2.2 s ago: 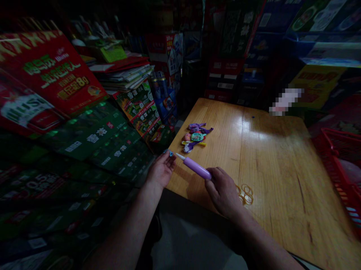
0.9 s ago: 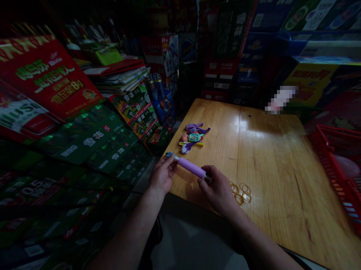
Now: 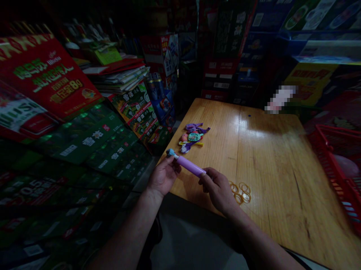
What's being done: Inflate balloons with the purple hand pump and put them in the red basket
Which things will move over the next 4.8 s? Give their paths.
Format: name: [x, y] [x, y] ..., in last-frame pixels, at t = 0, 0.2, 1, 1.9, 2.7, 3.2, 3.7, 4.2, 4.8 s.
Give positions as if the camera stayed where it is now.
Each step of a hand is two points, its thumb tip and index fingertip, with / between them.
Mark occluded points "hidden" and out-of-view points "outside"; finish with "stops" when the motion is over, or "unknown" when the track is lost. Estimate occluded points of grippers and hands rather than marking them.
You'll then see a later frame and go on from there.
purple hand pump: [191, 167] [191, 166] [193, 167] [194, 169] [193, 167] [182, 160] [187, 161] [188, 161] [191, 161]
light blue patterned balloon: [171, 153] [171, 153] [169, 153] [169, 156] [164, 155] [157, 154] [155, 153] [154, 157] [157, 155]
left hand: [173, 157]/[173, 154] [174, 158]/[173, 155] [177, 163]/[175, 159] [180, 169]/[181, 162] [178, 165]/[180, 157] [165, 154]/[167, 150] [172, 158]/[173, 152] [174, 161]/[174, 152] [176, 159]/[176, 153]
right hand: [202, 172]/[199, 176] [203, 172]/[200, 177] [206, 172]/[203, 177] [207, 172]/[208, 182] [202, 174]/[199, 171] [212, 164]/[207, 166] [209, 167]/[206, 166] [211, 164]/[209, 163] [214, 165]/[212, 163]

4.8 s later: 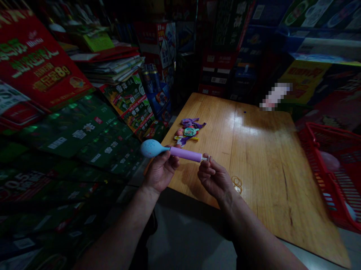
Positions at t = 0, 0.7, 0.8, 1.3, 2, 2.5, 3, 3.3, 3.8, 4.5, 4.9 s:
purple hand pump: [186, 154] [182, 154] [185, 154] [186, 155] [187, 154] [179, 149] [171, 158] [179, 220] outside hidden hidden
light blue patterned balloon: [151, 149] [148, 146] [152, 146] [151, 146] [151, 147] [142, 144] [127, 152] [99, 212] hidden hidden hidden
left hand: [170, 152]/[171, 147] [166, 148]/[168, 142] [169, 150]/[172, 144] [169, 150]/[171, 144] [170, 151]/[173, 144] [163, 148]/[165, 141] [152, 155]/[157, 148] [149, 219]/[156, 199] unknown
right hand: [208, 158]/[206, 156] [211, 159]/[208, 157] [208, 160]/[204, 157] [209, 160]/[208, 157] [207, 160]/[206, 156] [214, 157]/[213, 153] [226, 171]/[224, 167] [225, 230]/[220, 218] outside unknown

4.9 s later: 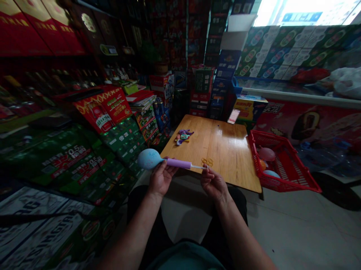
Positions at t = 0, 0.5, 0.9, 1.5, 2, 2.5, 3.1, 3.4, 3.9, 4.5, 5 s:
purple hand pump: [179, 164] [176, 163] [182, 167] [183, 167] [174, 165] [173, 164] [183, 166] [174, 164] [174, 164] [172, 164] [181, 167]
light blue patterned balloon: [149, 159] [146, 159] [150, 161] [151, 160] [142, 160] [142, 160] [151, 160] [143, 160] [143, 158] [140, 159] [149, 160]
right hand: [207, 169]/[206, 166] [207, 167]/[206, 165] [197, 170]/[197, 168] [203, 172]/[202, 169] [206, 171]/[205, 168] [207, 171]/[206, 168] [199, 170]/[199, 167] [206, 170]/[206, 167] [206, 169]/[205, 166] [204, 169]/[203, 167] [197, 171]/[197, 168]

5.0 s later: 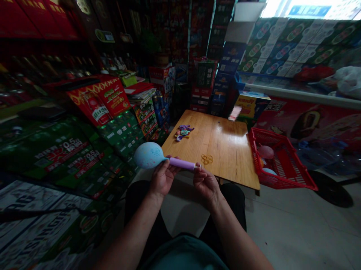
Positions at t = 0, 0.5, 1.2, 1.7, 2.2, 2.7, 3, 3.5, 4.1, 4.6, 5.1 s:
purple hand pump: [182, 164] [182, 167] [179, 166] [183, 166] [174, 161] [178, 163] [183, 164] [183, 165] [175, 161] [175, 161] [177, 155]
light blue patterned balloon: [149, 155] [148, 158] [147, 157] [150, 157] [142, 155] [146, 155] [151, 156] [150, 156] [142, 154] [144, 154] [147, 147]
left hand: [168, 161]/[170, 156] [168, 165]/[170, 159] [165, 163]/[167, 158] [170, 163]/[172, 158] [162, 160]/[164, 156] [164, 160]/[167, 156] [171, 161]/[173, 157] [169, 162]/[171, 157] [164, 160]/[166, 155] [164, 160]/[166, 156] [167, 154]/[169, 150]
right hand: [199, 168]/[198, 165] [197, 171]/[196, 168] [200, 170]/[199, 167] [199, 170]/[198, 167] [205, 168]/[204, 165] [204, 168]/[203, 165] [198, 169]/[197, 166] [198, 170]/[197, 167] [206, 168]/[205, 165] [206, 168]/[205, 165] [207, 161]/[206, 158]

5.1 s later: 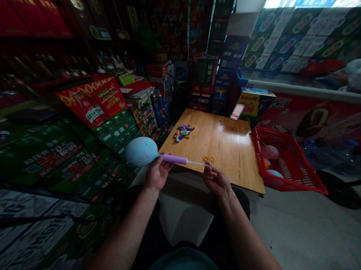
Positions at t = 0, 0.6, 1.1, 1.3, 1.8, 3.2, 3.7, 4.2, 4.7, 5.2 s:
purple hand pump: [175, 159] [185, 145] [184, 144] [184, 144] [182, 143] [183, 147] [180, 146] [182, 147] stops
light blue patterned balloon: [142, 151] [166, 133] [165, 130] [164, 132] [162, 130] [163, 131] [159, 132] [164, 132] [160, 131] [159, 133]
left hand: [164, 158]/[166, 154] [178, 138]/[180, 136] [177, 135]/[178, 133] [176, 136]/[176, 134] [173, 135]/[174, 133] [174, 136]/[175, 135] [170, 136]/[171, 136] [175, 137]/[175, 135] [171, 135]/[170, 135] [171, 138]/[170, 136]
right hand: [208, 165]/[206, 162] [197, 142]/[196, 141] [196, 140]/[195, 139] [196, 140]/[196, 139] [196, 140]/[196, 138] [188, 142]/[187, 142] [186, 142]/[185, 143] [188, 142]/[188, 144] [190, 141]/[189, 144] [189, 144]/[189, 142]

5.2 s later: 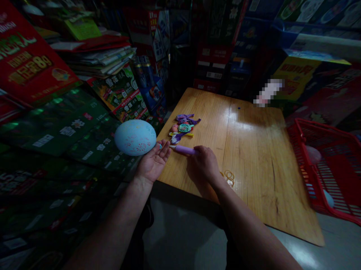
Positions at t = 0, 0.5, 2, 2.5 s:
light blue patterned balloon: [135, 137] [143, 141] [155, 151] [162, 198]
left hand: [160, 146]/[159, 143] [166, 149]/[165, 147] [179, 161]/[180, 157] [190, 246]/[193, 235]
right hand: [195, 155]/[194, 150] [187, 155]/[185, 156] [181, 160]/[180, 168] [191, 198]/[190, 209]

